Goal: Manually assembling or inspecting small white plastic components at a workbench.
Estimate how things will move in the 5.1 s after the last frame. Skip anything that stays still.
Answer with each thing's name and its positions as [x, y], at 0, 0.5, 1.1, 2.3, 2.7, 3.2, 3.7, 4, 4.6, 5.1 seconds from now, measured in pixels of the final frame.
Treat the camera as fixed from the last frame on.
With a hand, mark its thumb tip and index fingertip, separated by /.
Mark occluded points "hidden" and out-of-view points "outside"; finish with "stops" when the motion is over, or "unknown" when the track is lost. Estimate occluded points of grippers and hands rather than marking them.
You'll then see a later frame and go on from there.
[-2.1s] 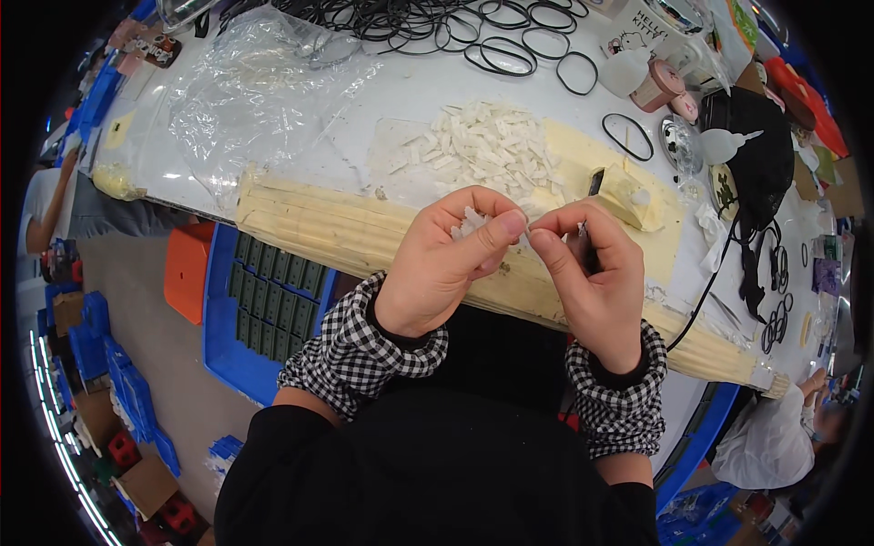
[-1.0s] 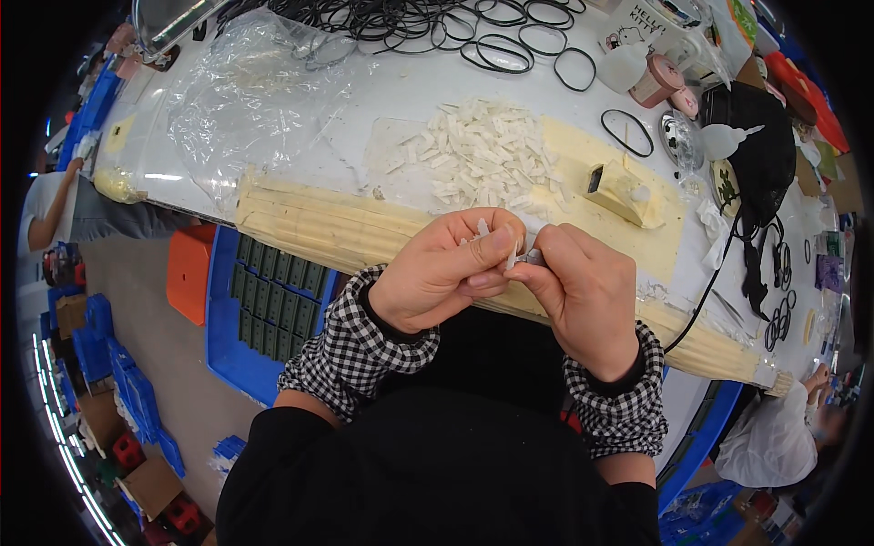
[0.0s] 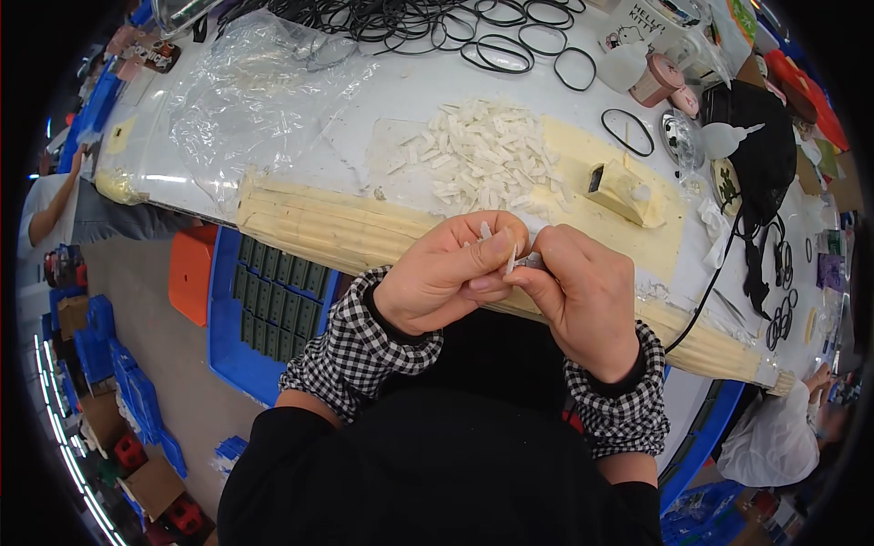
small metal trimming knife: [533, 259] [606, 226] [578, 235] [537, 249] [536, 250] [535, 254] [537, 253] [594, 225] [558, 227] [567, 254]
handful of white plastic pieces: [485, 231] [463, 205] [462, 212] [488, 227] [486, 227] [487, 229] [487, 230] [451, 202] [458, 238] [477, 223]
small white plastic piece: [511, 261] [496, 228] hidden hidden hidden hidden hidden hidden hidden hidden
small white plastic piece: hidden hidden hidden [514, 252] [513, 252] [514, 254] [514, 254] [487, 223] hidden hidden
left hand: [506, 228]/[505, 261] [486, 200]/[494, 224] [496, 208]/[508, 211] [505, 218]/[515, 253] [504, 219]/[515, 253] [504, 222]/[514, 256] [504, 219]/[514, 253] [477, 199]/[489, 214] [471, 185]/[500, 205] [519, 220]/[526, 223]
right hand: [502, 278]/[540, 264] [577, 220]/[591, 217] [544, 237]/[554, 227] [504, 266]/[545, 253] [503, 268]/[544, 255] [505, 269]/[543, 259] [504, 271]/[545, 260] [574, 224]/[587, 219] [562, 236]/[564, 219] [544, 244]/[549, 229]

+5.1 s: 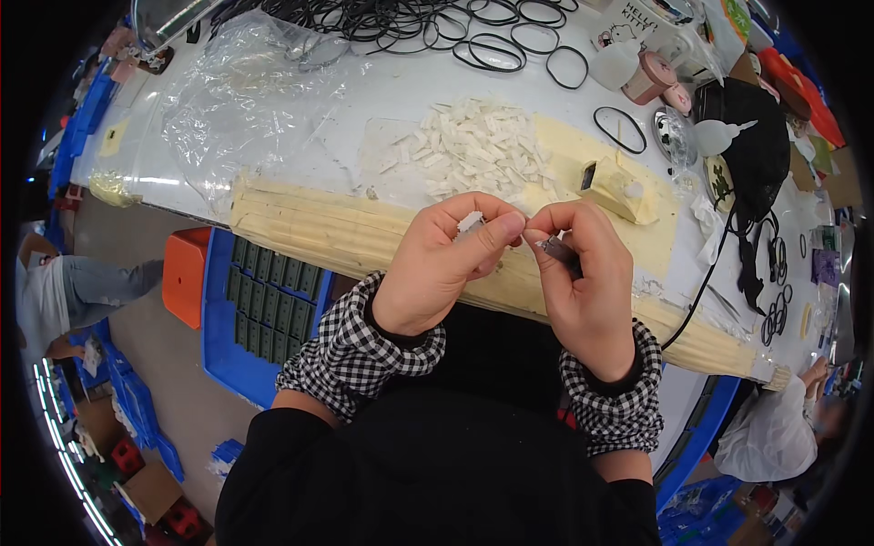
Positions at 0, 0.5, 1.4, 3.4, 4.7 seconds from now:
small metal trimming knife: [560, 253] [551, 273] [526, 249] [525, 255] [545, 248]
handful of white plastic pieces: [470, 222] [458, 218] [459, 225] [454, 230] [324, 174]
small white plastic piece: [524, 231] [518, 227] [501, 255] [499, 261] hidden
left hand: [512, 220]/[519, 222] [496, 205]/[506, 223] [496, 220]/[501, 239] [491, 229]/[498, 241] [318, 135]/[342, 128]
right hand: [538, 243]/[542, 228] [527, 239]/[537, 231] [491, 269]/[535, 254] [489, 276]/[531, 259] [504, 260]/[546, 253]

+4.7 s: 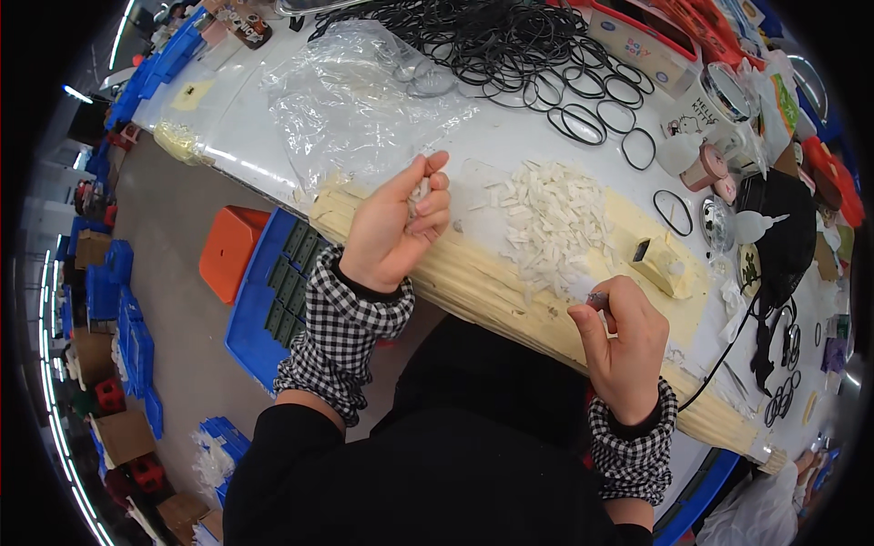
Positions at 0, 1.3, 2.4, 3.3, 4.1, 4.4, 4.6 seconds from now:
small metal trimming knife: [599, 303] [604, 306] [597, 305] [584, 310] [582, 311] [627, 299] [596, 303]
small white plastic piece: hidden [522, 286] [571, 299] [566, 308] [564, 310] [549, 266] [524, 241]
left hand: [420, 158]/[443, 158] [518, 284]/[520, 272] [563, 277]/[579, 282] [563, 283]/[576, 288] [562, 285]/[574, 292] [540, 245]/[555, 253] [515, 225]/[534, 229]
right hand: [565, 307]/[599, 308] [578, 306]/[603, 315] [567, 311]/[602, 313] [557, 317]/[591, 317] [554, 319]/[590, 318] [593, 299]/[612, 299] [580, 303]/[594, 296]

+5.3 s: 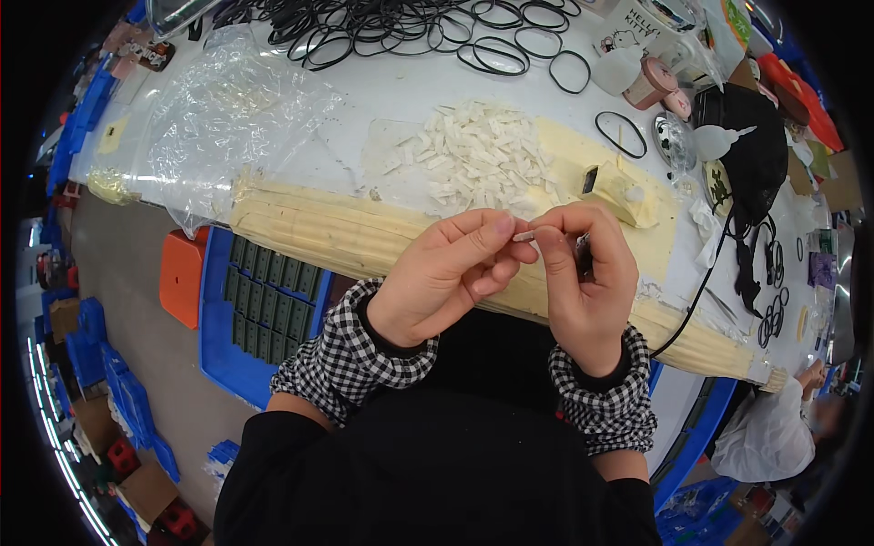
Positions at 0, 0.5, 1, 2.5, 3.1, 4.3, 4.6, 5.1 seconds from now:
small metal trimming knife: [583, 254] [548, 253] [534, 262] [564, 224] [567, 248] [525, 257] stops
small white plastic piece: [523, 236] [506, 248] [510, 264] [459, 207] hidden hidden hidden hidden
small white plastic piece: hidden hidden hidden hidden [515, 229] [503, 253] stops
left hand: [502, 230]/[529, 228] [499, 228]/[520, 234] [501, 242]/[519, 244] [445, 184]/[470, 191] [495, 217]/[506, 218] [492, 216]/[501, 248] [495, 221]/[502, 245] [496, 222]/[497, 251]
right hand: [538, 236]/[542, 226] [510, 273]/[545, 249] [499, 277]/[543, 266] [549, 226]/[561, 217] [524, 240]/[536, 234] [496, 269]/[540, 263] stops

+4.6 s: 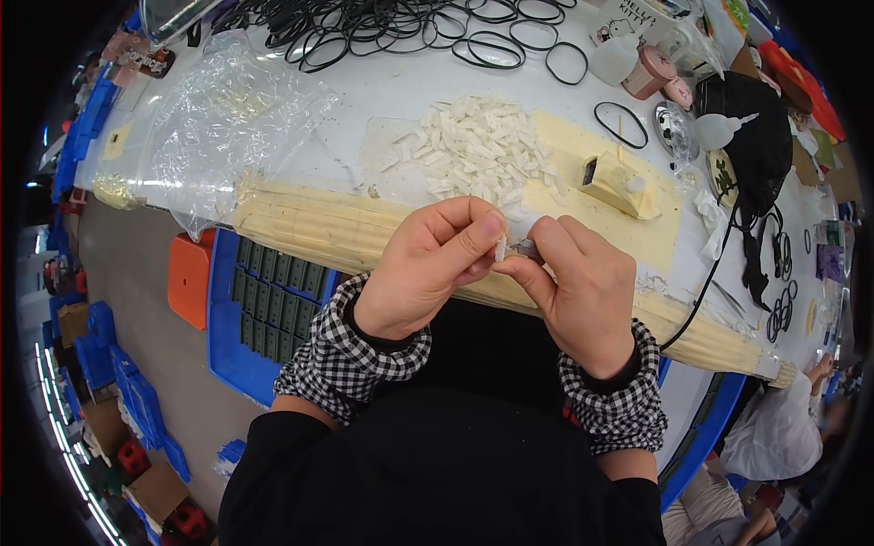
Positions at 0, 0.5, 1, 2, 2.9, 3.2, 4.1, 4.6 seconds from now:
small metal trimming knife: [526, 248] [524, 254] [576, 231] [571, 239] [527, 247] [525, 252] stops
small white plastic piece: [501, 248] [501, 251] [489, 226] hidden hidden hidden hidden hidden
small white plastic piece: hidden hidden hidden [525, 228] [502, 250] stops
left hand: [492, 214]/[501, 239] [493, 216]/[495, 245] [480, 206]/[481, 223] [503, 222]/[517, 220] [492, 218]/[499, 236] stops
right hand: [494, 261]/[539, 253] [494, 268]/[541, 259] [550, 229]/[569, 233] [523, 236]/[536, 236] [493, 267]/[536, 252] [494, 267]/[535, 256] stops

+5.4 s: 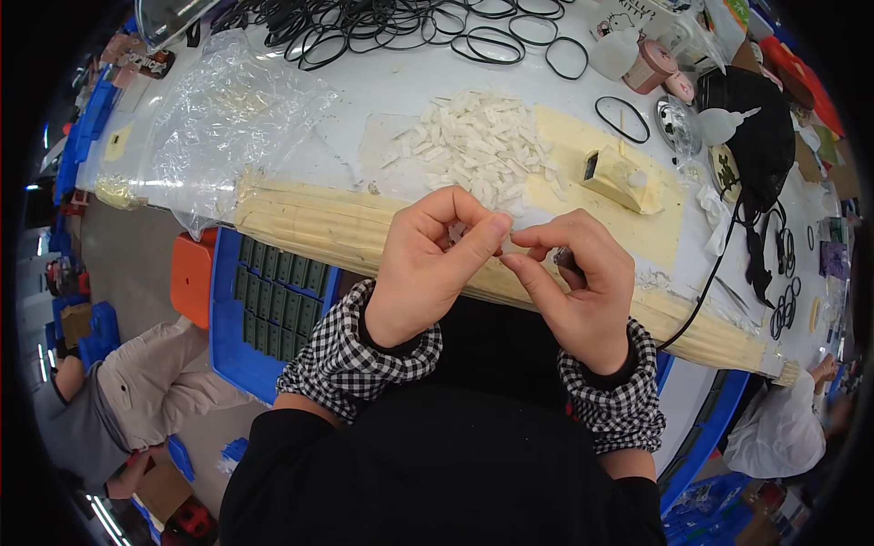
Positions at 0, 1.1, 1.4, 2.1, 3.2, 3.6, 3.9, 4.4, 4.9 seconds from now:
small metal trimming knife: [568, 263] [537, 225] [541, 225] [549, 224] [536, 244] [532, 245] [532, 249] stops
left hand: [501, 221]/[496, 234] outside outside outside [495, 213]/[503, 233] [496, 218]/[500, 237] stops
right hand: [515, 261]/[523, 239] [542, 231]/[539, 219] [547, 233]/[543, 221] [552, 233]/[549, 220] [500, 262]/[544, 248] [498, 263]/[541, 251] [499, 265]/[539, 254] [498, 268]/[537, 251] [498, 272]/[532, 252]

